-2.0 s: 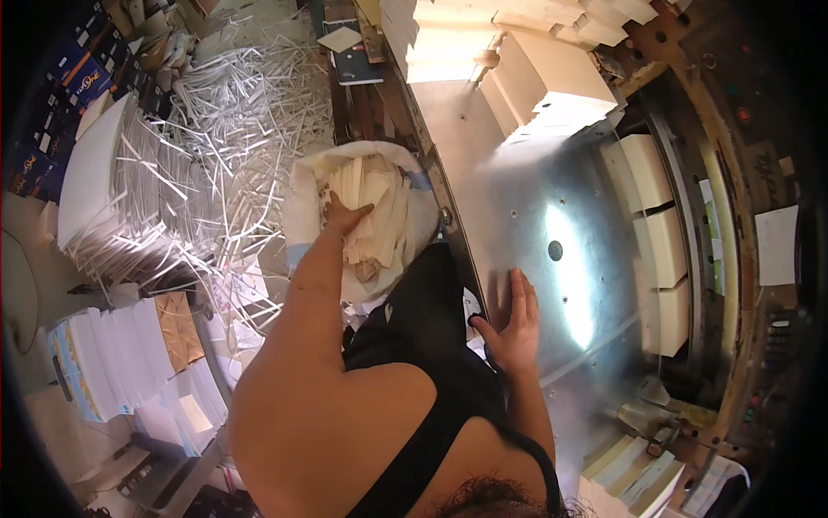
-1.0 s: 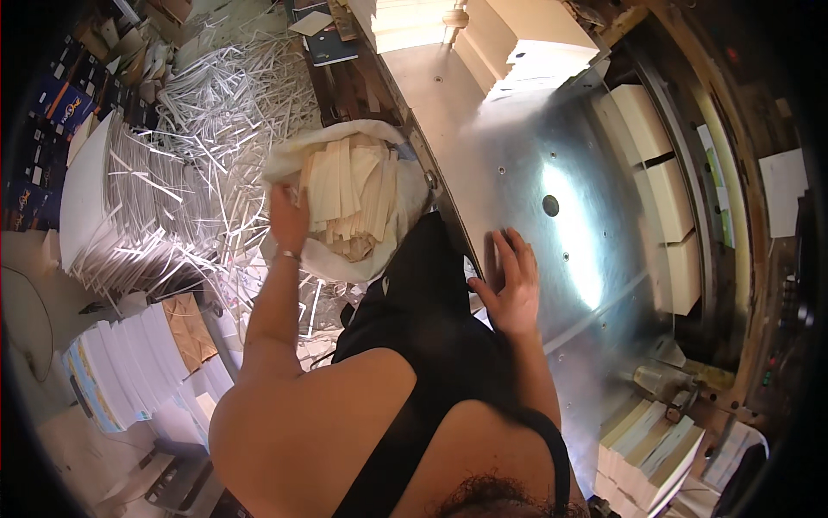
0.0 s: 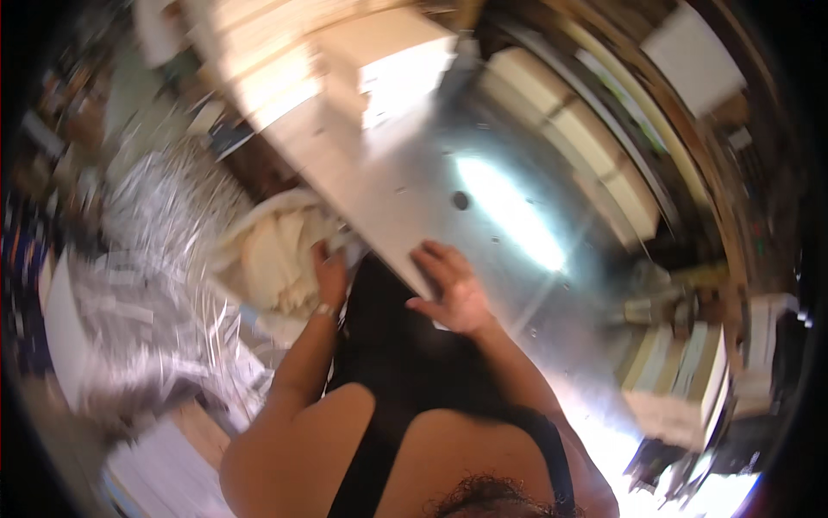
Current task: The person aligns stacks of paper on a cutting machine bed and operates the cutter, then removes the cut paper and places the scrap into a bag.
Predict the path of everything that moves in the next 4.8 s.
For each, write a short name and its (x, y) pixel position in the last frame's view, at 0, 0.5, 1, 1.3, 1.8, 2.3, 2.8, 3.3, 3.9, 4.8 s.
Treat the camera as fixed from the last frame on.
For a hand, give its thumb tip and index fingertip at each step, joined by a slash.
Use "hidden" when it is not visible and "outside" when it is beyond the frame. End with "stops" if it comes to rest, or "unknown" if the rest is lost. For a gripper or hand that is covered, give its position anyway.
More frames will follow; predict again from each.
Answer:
cream paper stack: (633, 203) (633, 203) (622, 192) (611, 187) (631, 213) (554, 240) (439, 264) (410, 273) (461, 281) (496, 312)
left hand: (340, 249)/(328, 242) (385, 233)/(371, 208) (371, 241)/(369, 215) (367, 245)/(354, 219) (388, 239)/(389, 220) (388, 241)/(345, 209) (357, 240)/(379, 234) (370, 261)/(372, 258) (409, 261)/(391, 216) (467, 299)/(496, 228)
right hand: (415, 304)/(421, 252) (536, 220)/(551, 204) (634, 207)/(633, 221) (638, 203)/(631, 212) (637, 239)/(637, 242) (583, 277)/(583, 269) (485, 285)/(491, 259) (475, 290)/(495, 251) (488, 330)/(513, 284) (484, 366)/(518, 336)

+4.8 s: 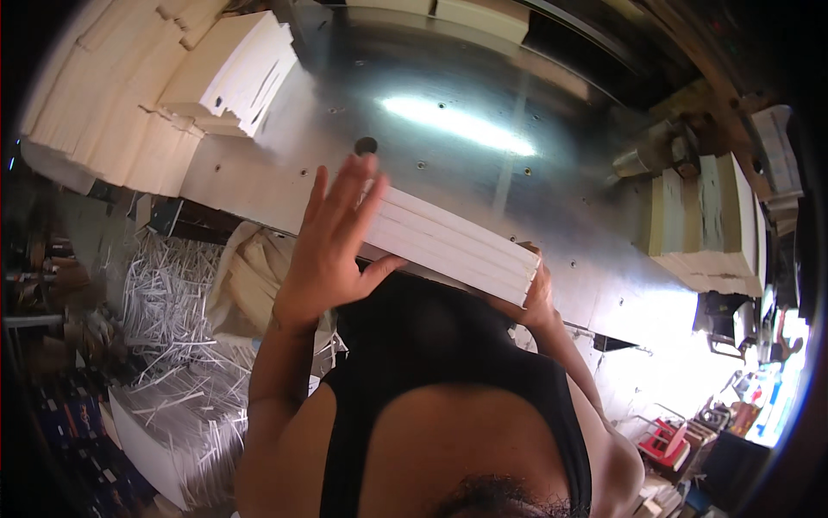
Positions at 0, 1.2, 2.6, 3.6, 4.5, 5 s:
cream paper stack: (440, 246) (447, 256) (433, 256) (430, 260) (486, 158) (492, 120)
left hand: (400, 248)/(377, 165) (448, 290)/(464, 201) (443, 290)/(446, 252) (438, 283)/(438, 270) (409, 263)/(421, 245) (435, 141)/(451, 123)
right hand: (486, 295)/(505, 250) (477, 290)/(499, 249) (487, 264)/(480, 224) (485, 235)/(492, 198) (535, 166)/(556, 138) (537, 223)/(554, 205)

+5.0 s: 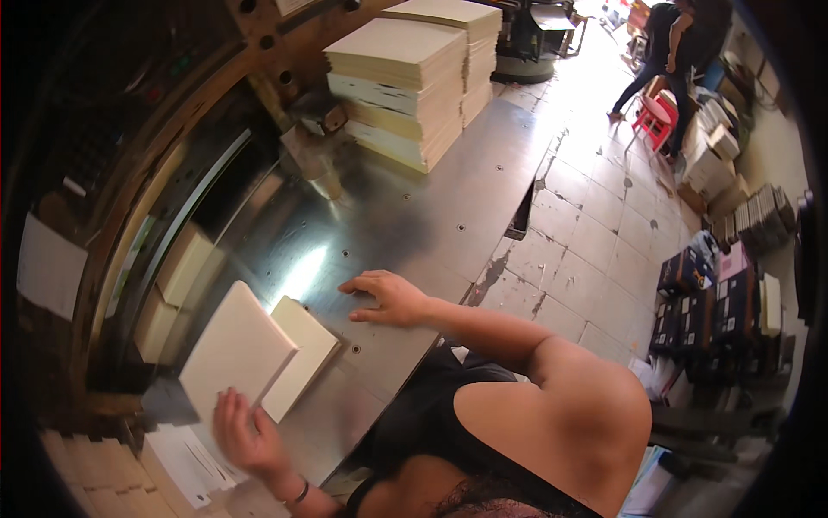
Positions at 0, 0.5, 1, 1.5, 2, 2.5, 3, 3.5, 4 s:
cream paper stack: (243, 357) (279, 346) (300, 406) (308, 464) (305, 403) (311, 399) (340, 393) (356, 401) (352, 402)
left hand: (252, 405)/(238, 395) (254, 400)/(243, 391) (297, 469)/(280, 469) (297, 469)/(278, 470) (305, 447)/(283, 442) (339, 430)/(315, 421) (351, 432)/(328, 424) (367, 449)/(331, 445) (355, 466)/(314, 455)
right hand: (352, 319)/(344, 289) (310, 323)/(300, 284) (316, 372)/(280, 348) (323, 435)/(285, 413) (346, 386)/(308, 343) (357, 381)/(330, 351) (384, 384)/(348, 359) (381, 381)/(362, 379) (380, 380)/(358, 376)

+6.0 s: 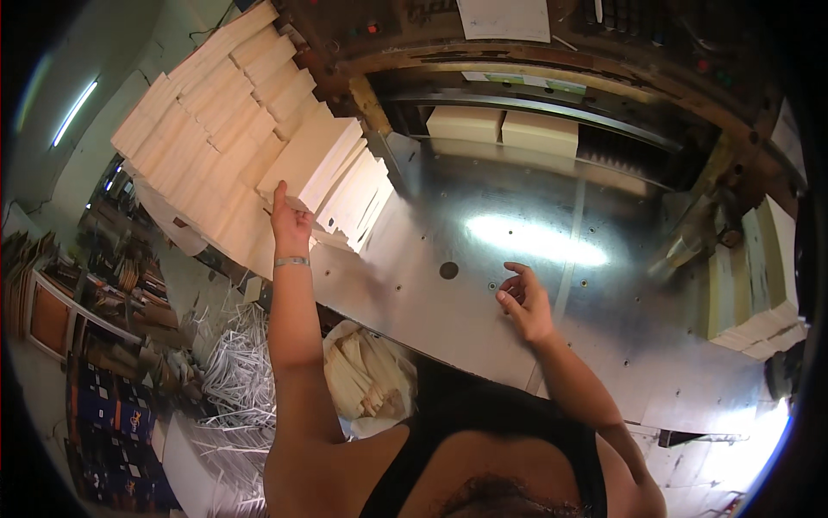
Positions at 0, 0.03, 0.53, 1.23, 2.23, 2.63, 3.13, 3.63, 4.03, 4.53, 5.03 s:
left hand: (281, 180)/(288, 184) (281, 180)/(288, 185) (286, 183)/(295, 186) (270, 182)/(291, 182) (260, 191)/(281, 188) (331, 209)/(276, 217) (330, 212)/(280, 218) (335, 209)/(286, 216) (458, 233)/(435, 188) unknown
right hand: (497, 294)/(506, 268) (497, 294)/(506, 268) (499, 294)/(509, 267) (501, 292)/(509, 266) (502, 292)/(507, 269) (507, 291)/(509, 269) (507, 290)/(509, 269) (508, 290)/(511, 270) (497, 296)/(503, 275) (546, 192)/(572, 177) (552, 143)/(580, 146)

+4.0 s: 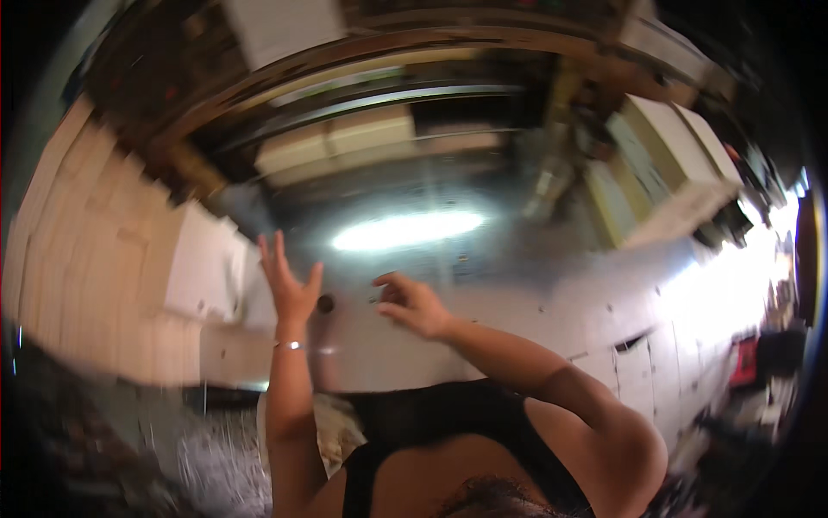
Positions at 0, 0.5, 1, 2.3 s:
cream paper stack: (371, 129) (371, 129) (362, 135) (485, 273)
right hand: (380, 309)/(378, 286) (390, 186)/(412, 160) (382, 135)/(413, 126) (519, 290)/(527, 265)

